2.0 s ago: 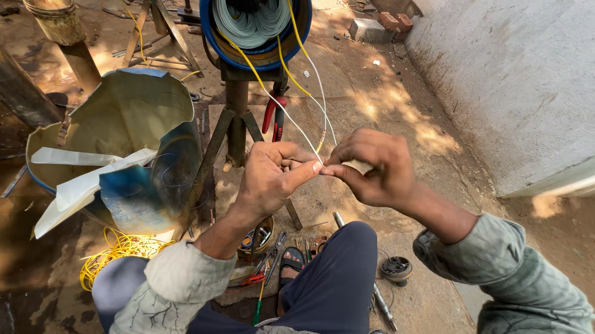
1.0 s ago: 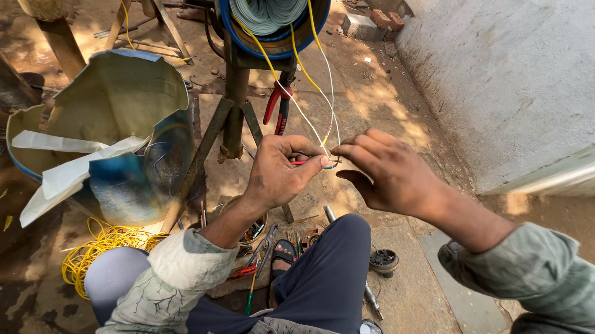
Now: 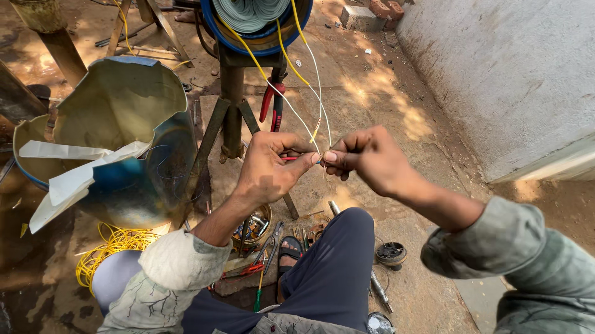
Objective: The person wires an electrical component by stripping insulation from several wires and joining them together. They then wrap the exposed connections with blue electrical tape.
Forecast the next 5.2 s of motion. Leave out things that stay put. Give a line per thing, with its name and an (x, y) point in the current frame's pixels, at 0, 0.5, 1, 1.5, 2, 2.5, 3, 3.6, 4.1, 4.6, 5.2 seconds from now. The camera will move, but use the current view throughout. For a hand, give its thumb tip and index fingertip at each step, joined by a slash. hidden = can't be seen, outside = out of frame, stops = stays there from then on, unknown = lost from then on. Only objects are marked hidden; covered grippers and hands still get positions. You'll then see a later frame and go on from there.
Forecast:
red and black pliers: (275, 95) (275, 95) (275, 95) (275, 95) hidden hidden hidden hidden hidden hidden (313, 67)
bunch of white, yellow and coloured wires: (319, 148) (318, 145) (291, 149) (237, 160) (241, 153) (227, 140) (223, 140) (234, 141) (232, 151) (238, 142) (257, 148)
left hand: (316, 158)/(313, 156) (312, 157)/(311, 156) (296, 167)/(289, 156) (235, 171)/(235, 166) (235, 165)/(230, 159) (221, 145)/(218, 135) (222, 147)/(225, 136) (230, 150)/(230, 143) (230, 157)/(233, 147) (239, 158)/(235, 157) (250, 168)/(256, 162)
right hand: (327, 155)/(327, 164) (333, 161)/(328, 148) (303, 124)/(285, 110) (254, 145)/(233, 141) (263, 156)/(234, 150) (260, 134)/(223, 127) (251, 139)/(225, 129) (266, 139)/(232, 127) (249, 152)/(229, 146) (256, 143)/(232, 142) (296, 90)/(304, 76)

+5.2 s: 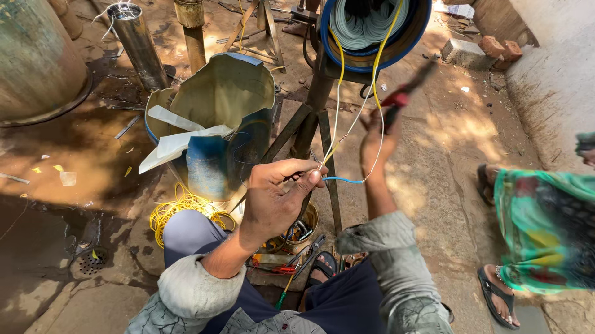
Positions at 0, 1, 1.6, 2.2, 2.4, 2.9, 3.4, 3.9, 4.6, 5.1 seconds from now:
red and black pliers: (400, 96) (392, 206) (386, 202) (385, 214) (382, 212) (369, 198) (390, 167) (351, 101) stops
bunch of white, yellow and coloured wires: (329, 158) (345, 155) (353, 159) (339, 169) (332, 170) (316, 164) (303, 159) (314, 160) (332, 152) (332, 152)
left hand: (319, 173)/(324, 170) (341, 179)/(346, 160) (349, 172)/(358, 182) (340, 181)/(338, 183) (333, 183)/(332, 183) (317, 178)/(316, 172) (289, 158)/(296, 155) (286, 168)/(291, 166) (265, 180)/(268, 180) (262, 178)/(264, 179)
right hand: (377, 114)/(388, 102) (411, 248)/(396, 218) (403, 236)/(373, 205) (424, 260)/(383, 226) (426, 250)/(391, 228) (421, 235)/(392, 206) (383, 201)/(378, 169) (323, 136)/(332, 121) (271, 224)/(276, 221) (281, 219)/(285, 209)

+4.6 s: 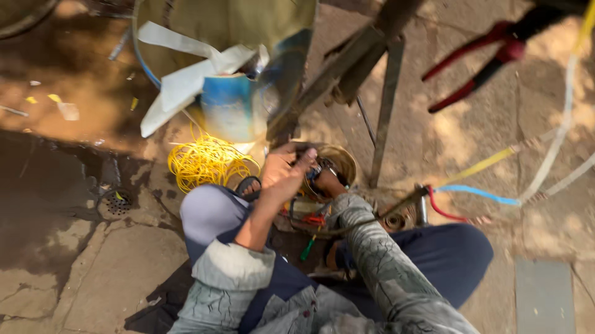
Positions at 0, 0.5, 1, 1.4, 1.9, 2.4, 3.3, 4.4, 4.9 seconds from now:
blue electrical tape roll: (313, 173) (316, 171) (393, 231) (380, 232) (378, 229) (374, 224) (509, 255) (534, 276) (441, 112)
bunch of white, yellow and coloured wires: (474, 186) (474, 186) (474, 186) (474, 186) (474, 186) (474, 186) (472, 192) (484, 166) (442, 83)
left hand: (315, 152)/(316, 149) (310, 147)/(311, 146) (386, 252)/(388, 229) (373, 242)/(375, 234) (375, 246)/(377, 233) (371, 235)/(373, 223) (447, 222)/(443, 182) (508, 240)/(527, 153) (421, 173)/(431, 142)
right hand: (307, 180)/(312, 176) (319, 176)/(323, 166) (393, 246)/(405, 220) (378, 252)/(390, 221) (401, 235)/(393, 222) (385, 239)/(391, 236) (565, 251)/(488, 159) (528, 257)/(482, 150) (433, 131)/(563, 30)

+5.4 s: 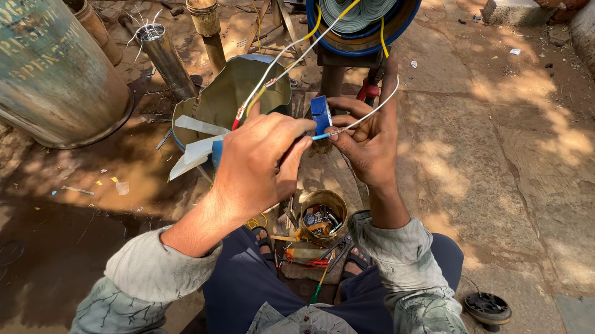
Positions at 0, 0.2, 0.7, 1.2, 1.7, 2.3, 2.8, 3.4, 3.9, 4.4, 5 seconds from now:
blue electrical tape roll: (321, 117) (321, 126) (339, 168) (334, 157) (333, 161) (340, 169) (334, 168) (329, 154) (323, 130) (337, 141) (343, 148)
bunch of white, yellow and coloured wires: (288, 107) (287, 105) (291, 111) (299, 125) (300, 121) (296, 118) (296, 117) (302, 117) stops
left hand: (307, 142)/(308, 126) (303, 137)/(307, 113) (306, 163)/(322, 143) (320, 162)/(314, 159) (317, 163)/(319, 160) (319, 157)/(322, 149) (313, 158)/(318, 155) (318, 158)/(322, 153) (322, 161)/(323, 162) (326, 155)/(330, 148) (332, 158)/(331, 154)
right hand: (328, 129)/(397, 63) (329, 142)/(385, 69) (362, 167)/(330, 119) (331, 176)/(331, 146) (338, 169)/(333, 136) (347, 196)/(339, 153) (340, 184)/(336, 158) (333, 179)/(327, 138) (328, 154)/(332, 134) (339, 166)/(334, 132) (337, 142)/(331, 114)

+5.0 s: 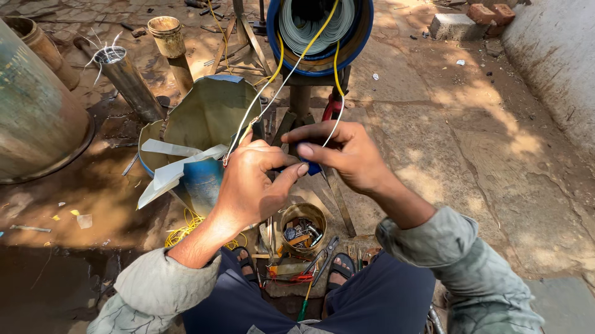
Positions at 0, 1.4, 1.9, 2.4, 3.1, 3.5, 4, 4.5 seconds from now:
blue electrical tape roll: (309, 162) (312, 154) (305, 153) (303, 149) (449, 55) (338, 137) (289, 147) (299, 147)
bunch of white, yellow and coloured wires: (271, 135) (271, 134) (266, 136) (265, 139) (271, 151) (293, 154) (287, 151) (282, 144)
left hand: (300, 172)/(298, 169) (301, 166)/(299, 162) (297, 172)/(299, 167) (297, 173)/(301, 168) (313, 175)/(308, 172) (307, 171)/(299, 157) (281, 161)/(275, 138) (282, 157)/(280, 141)
right hand: (303, 157)/(295, 131) (313, 144)/(303, 118) (295, 140)/(293, 122) (295, 143)/(292, 124) (462, 73)/(444, 65) (345, 156)/(346, 135) (299, 162)/(300, 150) (296, 165)/(297, 149)

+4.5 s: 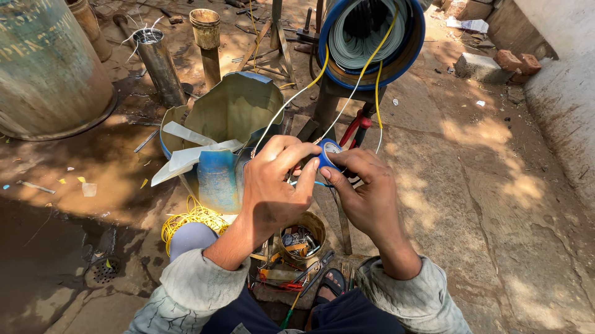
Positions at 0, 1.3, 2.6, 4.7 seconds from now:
blue electrical tape roll: (329, 155) (319, 162) (331, 167) hidden
left hand: (313, 161)/(315, 145) (299, 156)/(300, 150) (307, 161)/(308, 157) unknown
right hand: (323, 171)/(326, 156) (313, 187)/(322, 170) (326, 176)/(317, 148) (319, 260)/(324, 264)

